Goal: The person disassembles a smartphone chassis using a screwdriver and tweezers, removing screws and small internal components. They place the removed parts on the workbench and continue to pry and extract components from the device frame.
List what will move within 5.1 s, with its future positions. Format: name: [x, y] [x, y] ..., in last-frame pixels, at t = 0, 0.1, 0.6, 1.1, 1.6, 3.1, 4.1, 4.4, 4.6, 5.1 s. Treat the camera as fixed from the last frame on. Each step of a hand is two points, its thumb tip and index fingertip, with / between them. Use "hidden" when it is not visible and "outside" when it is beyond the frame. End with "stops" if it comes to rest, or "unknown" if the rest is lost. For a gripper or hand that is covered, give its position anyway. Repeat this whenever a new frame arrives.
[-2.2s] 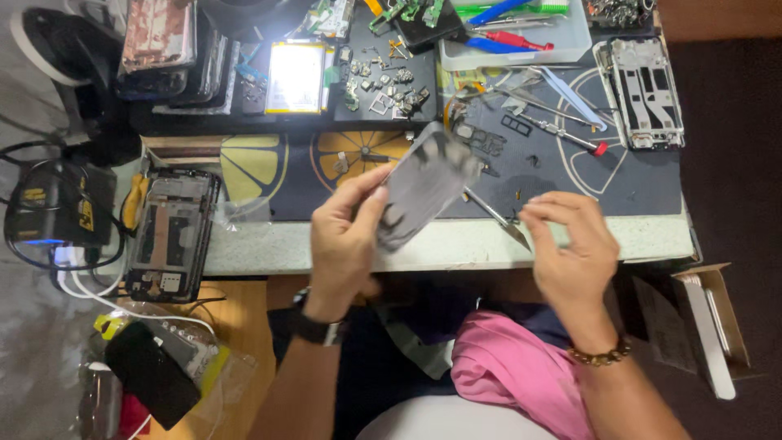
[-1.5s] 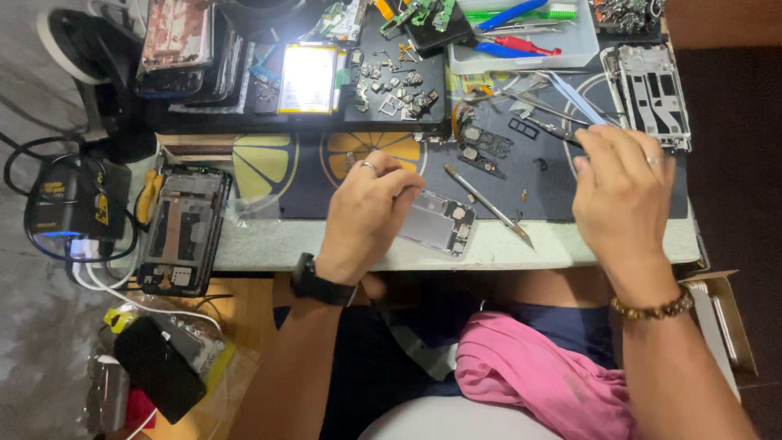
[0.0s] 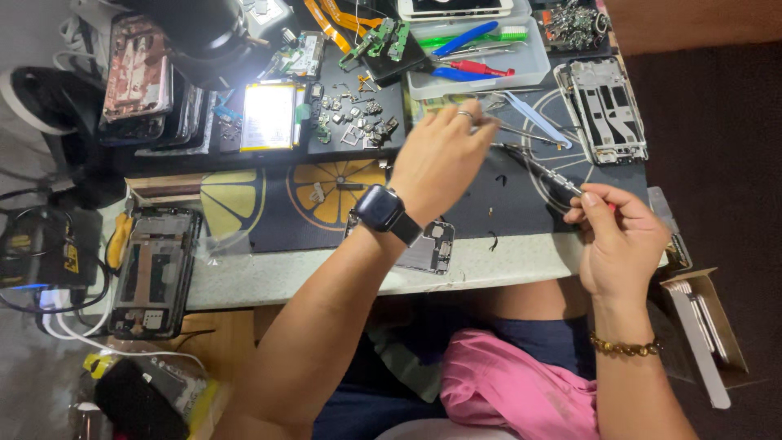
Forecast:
silver smartphone chassis: [409, 244] [409, 244] [409, 244] [409, 244] [409, 244] [409, 244] [389, 243] [381, 245] [382, 243] [379, 236]
red-capped silver screwdriver: [565, 183] [562, 190] [566, 193] [563, 198] [566, 199] [491, 253] [471, 240] [491, 232] [502, 226] [485, 202]
metal craft knife: [511, 130] [509, 131] [500, 139] [492, 146] [463, 146] stops
left hand: [477, 145]/[488, 130] [506, 163]/[518, 135] [494, 139]/[501, 133] [476, 168]/[478, 162] [450, 181]/[469, 158] [422, 264]/[439, 254] [382, 261]/[356, 247] [424, 280]/[359, 245] [413, 283]/[360, 238] [395, 277]/[364, 231]
right hand: [589, 196]/[586, 188] [582, 199]/[582, 191] [590, 200]/[593, 196] [574, 202]/[584, 194] [599, 194]/[599, 199] [504, 251]/[501, 242] [479, 244]/[487, 233] [499, 235]/[512, 225] [510, 228]/[527, 219] [481, 215]/[475, 213]

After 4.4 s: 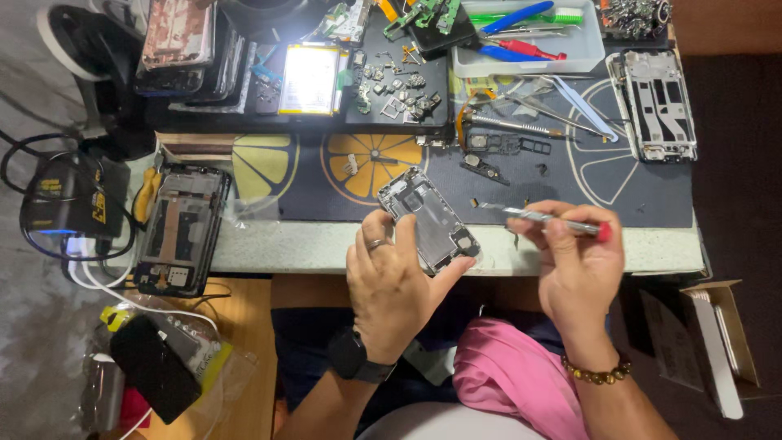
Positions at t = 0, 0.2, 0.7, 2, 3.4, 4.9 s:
silver smartphone chassis: [428, 221] [429, 219] [426, 212] [430, 208] [437, 212] [450, 213]
red-capped silver screwdriver: [547, 219] [559, 213] [541, 187] [602, 162] [525, 189] [485, 218]
left hand: [470, 261]/[407, 218] [458, 263]/[409, 212] [439, 255]/[413, 205] [443, 236]/[448, 207] [445, 243]/[436, 169] [447, 245]/[427, 172]
right hand: [553, 223]/[568, 214] [564, 217]/[585, 209] [533, 200]/[525, 198] [592, 147]/[580, 154] [526, 183]/[556, 162] [482, 218]/[502, 210]

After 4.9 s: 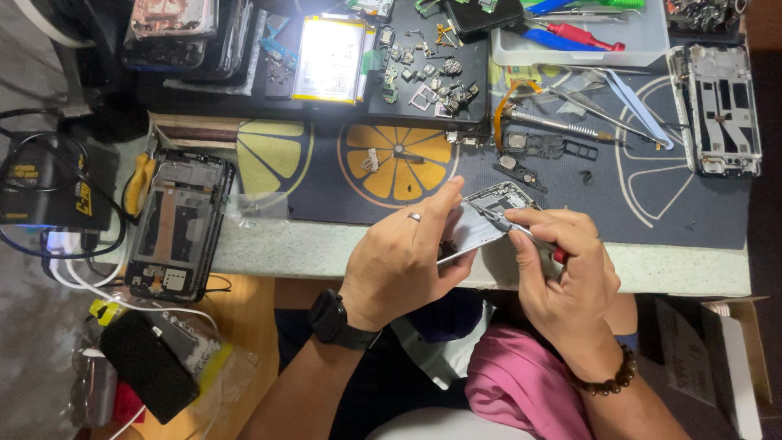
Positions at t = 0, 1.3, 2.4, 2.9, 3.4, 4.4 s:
red-capped silver screwdriver: [518, 231] [509, 228] [505, 233] [497, 227] stops
right hand: [514, 229]/[541, 225] [504, 231]/[526, 232] [496, 238]/[512, 234] [510, 236]/[517, 226] [509, 242]/[512, 227] [510, 239]/[517, 223]

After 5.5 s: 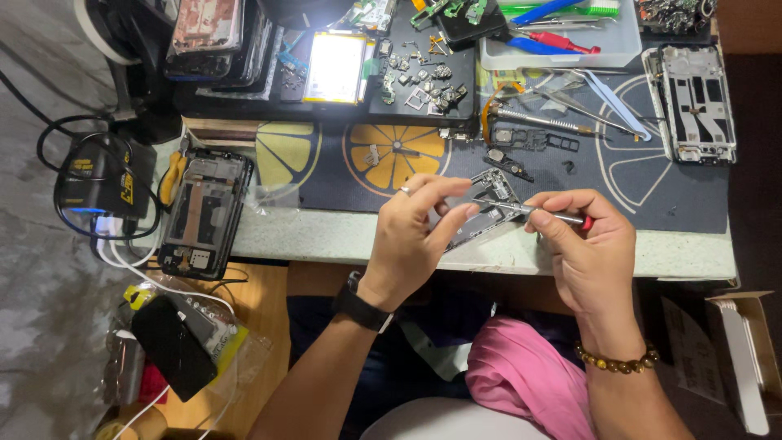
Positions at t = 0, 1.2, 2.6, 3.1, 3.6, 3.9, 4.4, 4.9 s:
red-capped silver screwdriver: [538, 213] [539, 212] [532, 202] [531, 202] [529, 204] stops
left hand: [473, 212]/[466, 189] [460, 128]/[454, 125] [479, 233]/[468, 202] stops
right hand: [539, 217]/[549, 204] [535, 212]/[546, 205] [521, 197]/[533, 188] [517, 194]/[532, 193] [515, 204]/[526, 193] [525, 202]/[535, 188] [521, 212]/[529, 196] [521, 211]/[528, 195]

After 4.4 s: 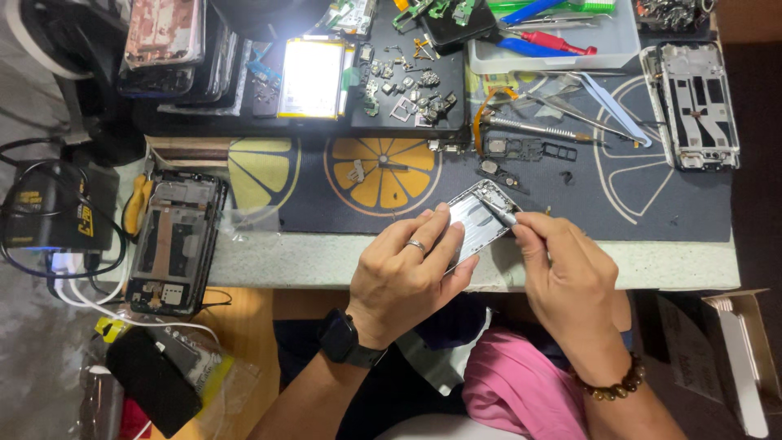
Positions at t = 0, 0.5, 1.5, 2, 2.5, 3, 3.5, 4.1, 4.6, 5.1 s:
red-capped silver screwdriver: [516, 225] [519, 223] [520, 224] [537, 224] [536, 226] [536, 223] [542, 219] [542, 206] [538, 211] [536, 210]
left hand: [469, 257]/[456, 225] [470, 259]/[457, 225] [464, 263]/[455, 225] [451, 218]/[447, 202] [450, 192]/[448, 192] [428, 59]/[420, 67] [446, 217]/[443, 216] [449, 221]/[451, 210] [453, 216]/[453, 210] [463, 200]/[447, 208]
right hand: [516, 229]/[524, 213] [516, 229]/[524, 213] [520, 227]/[524, 214] [537, 229]/[545, 217] [538, 232]/[551, 220] [535, 228]/[545, 217] [536, 217]/[547, 212] [546, 210]/[555, 212] [540, 215]/[549, 211] [537, 215]/[545, 209]

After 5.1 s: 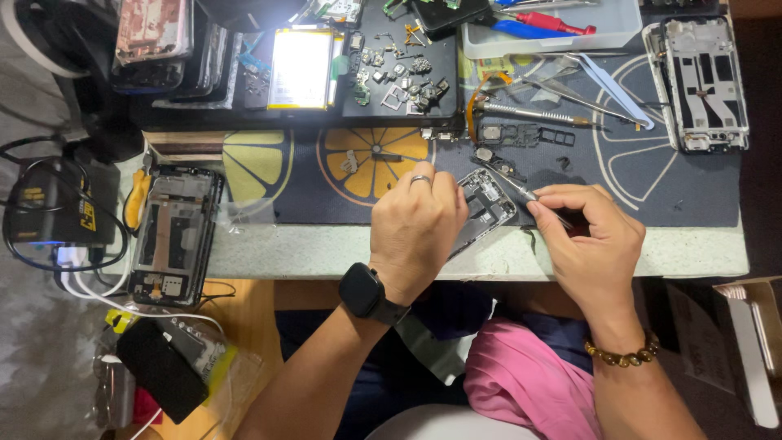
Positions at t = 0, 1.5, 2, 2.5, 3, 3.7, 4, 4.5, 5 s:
red-capped silver screwdriver: [533, 197] [525, 202] [522, 201] [523, 207] [526, 205] [513, 216] [514, 212] [558, 209] [544, 208]
left hand: [458, 188]/[442, 197] [445, 200]/[430, 210] [435, 217]/[442, 197] [442, 214]/[444, 197] [450, 193]/[444, 197] [455, 192]/[446, 184] [469, 247]/[451, 182] [464, 229]/[448, 191] [467, 232]/[447, 185]
right hand: [534, 202]/[542, 196] [527, 204]/[533, 194] [526, 206]/[533, 194] [527, 209]/[532, 196] [527, 208]/[531, 192] [507, 217]/[513, 202] [511, 215]/[515, 201] [555, 211]/[595, 188] [538, 217]/[570, 193]

